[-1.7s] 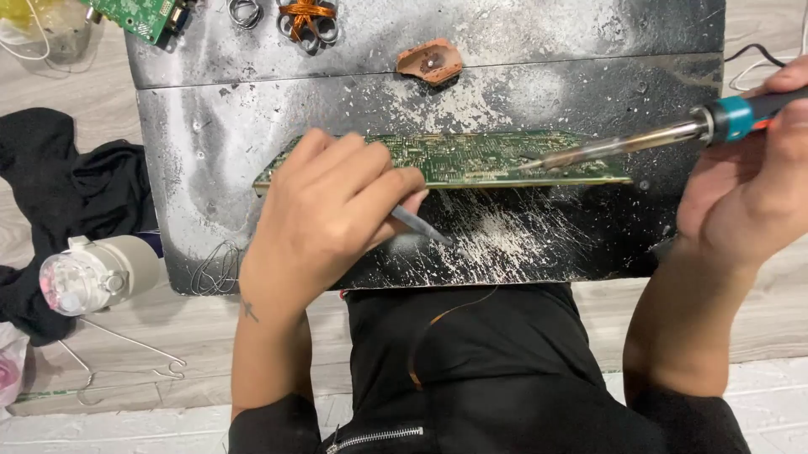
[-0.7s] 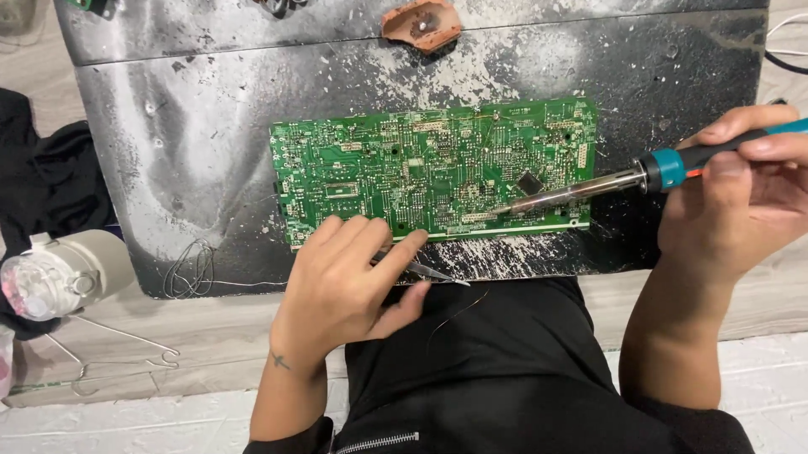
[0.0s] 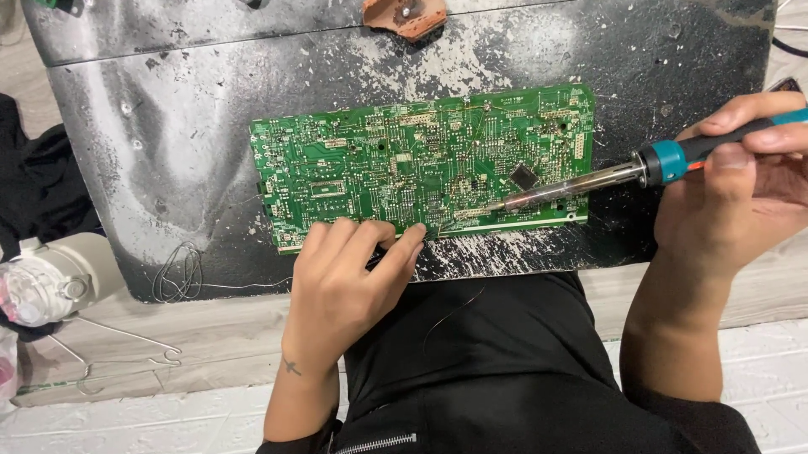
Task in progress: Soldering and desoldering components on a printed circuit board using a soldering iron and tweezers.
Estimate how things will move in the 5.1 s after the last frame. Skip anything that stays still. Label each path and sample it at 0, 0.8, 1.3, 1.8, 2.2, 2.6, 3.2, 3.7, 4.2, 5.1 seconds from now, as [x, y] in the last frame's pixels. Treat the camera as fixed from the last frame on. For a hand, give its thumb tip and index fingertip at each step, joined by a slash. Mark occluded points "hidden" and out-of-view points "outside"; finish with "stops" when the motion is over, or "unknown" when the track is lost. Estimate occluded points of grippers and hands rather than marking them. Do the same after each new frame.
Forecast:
teal-handled soldering iron: [644, 166] [596, 175] [565, 180] [567, 176] [587, 167] [588, 170] [591, 170] stops
metal tweezers: [417, 241] [380, 242] [376, 243] [386, 244] [419, 248] [421, 246] [395, 244] [392, 247] [418, 247] [431, 251]
left hand: [407, 240]/[420, 232] [370, 247]/[375, 237] [368, 251]/[370, 242] [378, 250]/[372, 249] [421, 257]/[413, 251] [419, 254]/[415, 251] [388, 253]/[385, 250] [387, 257]/[383, 249] [419, 260]/[415, 252] [435, 268]/[431, 260]
right hand: [737, 143]/[755, 145] [667, 149]/[693, 151] [630, 156]/[660, 158] [634, 155]/[661, 153] [656, 148]/[687, 150] [658, 149]/[687, 151] [662, 153]/[684, 152] [663, 151]/[688, 153] [667, 151]/[691, 153] [670, 154]/[690, 156]

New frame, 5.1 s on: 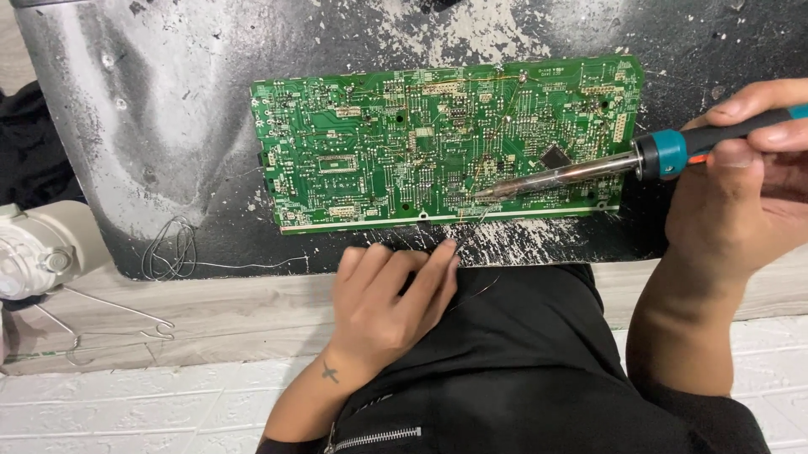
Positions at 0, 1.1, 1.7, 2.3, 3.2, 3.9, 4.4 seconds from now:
teal-handled soldering iron: [644, 156] [630, 165] [615, 166] [618, 167] [614, 164] stops
metal tweezers: [453, 238] [425, 238] [429, 238] [431, 235] [421, 236] [419, 238] [416, 239]
left hand: [457, 257]/[453, 248] [430, 255]/[421, 244] [429, 253]/[424, 242] [431, 253]/[426, 242] [420, 252]/[418, 241] stops
right hand: [738, 140]/[759, 144] [718, 149]/[743, 153] [700, 151]/[723, 154] [704, 149]/[727, 156] [696, 150]/[725, 153] stops

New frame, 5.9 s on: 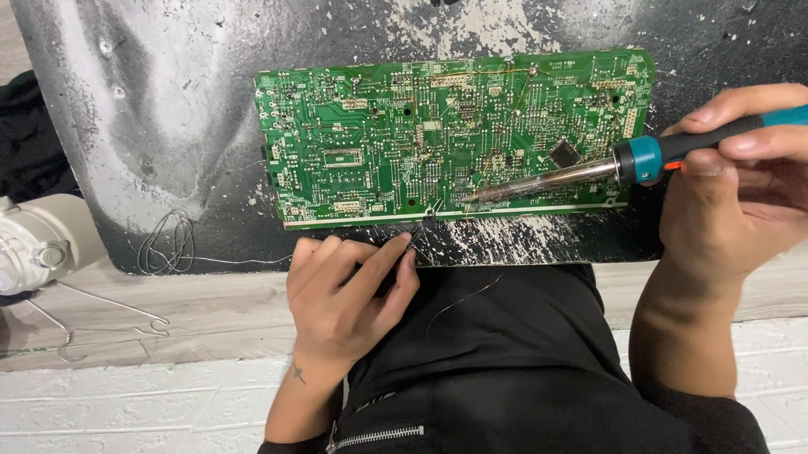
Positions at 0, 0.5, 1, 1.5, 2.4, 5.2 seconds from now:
teal-handled soldering iron: [622, 161] [621, 161] [622, 162] [621, 164] [622, 167] outside
metal tweezers: [414, 235] [414, 233] [413, 233] [412, 234] [413, 233] [335, 7]
left hand: [409, 245]/[408, 239] [410, 246]/[409, 240] [410, 247]/[409, 240] [408, 247]/[407, 239] [409, 250]/[407, 241] [324, 21]/[302, 26]
right hand: [710, 146]/[737, 149] [706, 145]/[733, 149] [707, 147]/[735, 150] [707, 149]/[734, 152] [715, 153]/[746, 150] outside

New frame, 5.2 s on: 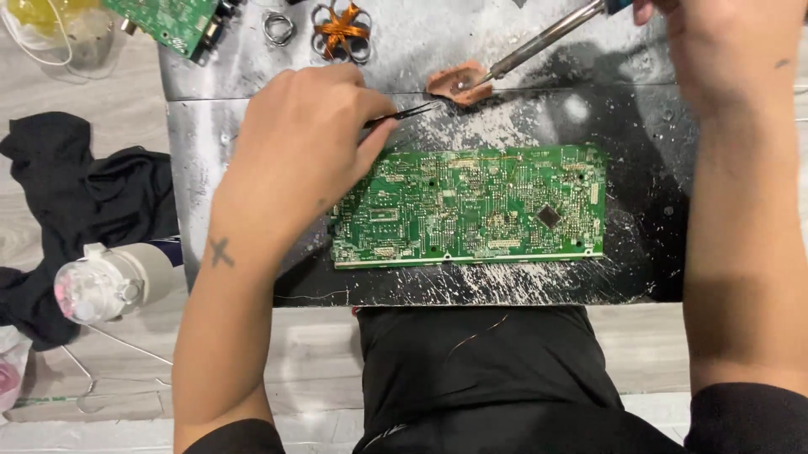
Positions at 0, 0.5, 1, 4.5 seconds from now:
teal-handled soldering iron: [598, 6] [575, 10] [574, 8] hidden
metal tweezers: [396, 116] [414, 102] [409, 86] [421, 92]
left hand: [390, 124]/[375, 126] [415, 100]/[412, 91] [405, 94]/[404, 88] [412, 95]/[410, 84]
right hand: [716, 0]/[740, 4] outside outside unknown

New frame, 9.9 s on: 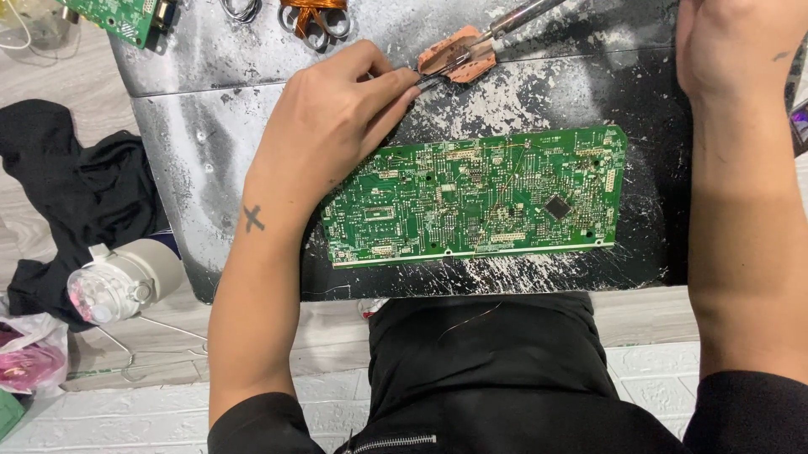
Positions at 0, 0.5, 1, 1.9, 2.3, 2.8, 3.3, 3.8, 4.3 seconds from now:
teal-handled soldering iron: hidden hidden [757, 104] [608, 238] [599, 235] [597, 229] [593, 225] stops
metal tweezers: [418, 82] [394, 66] [417, 75] [439, 253] [439, 253] [438, 253] [436, 254] stops
left hand: [412, 90]/[411, 80] [386, 72]/[381, 65] [392, 71]/[391, 74] [431, 272]/[429, 254] [428, 268]/[430, 253] [429, 269]/[427, 253] stops

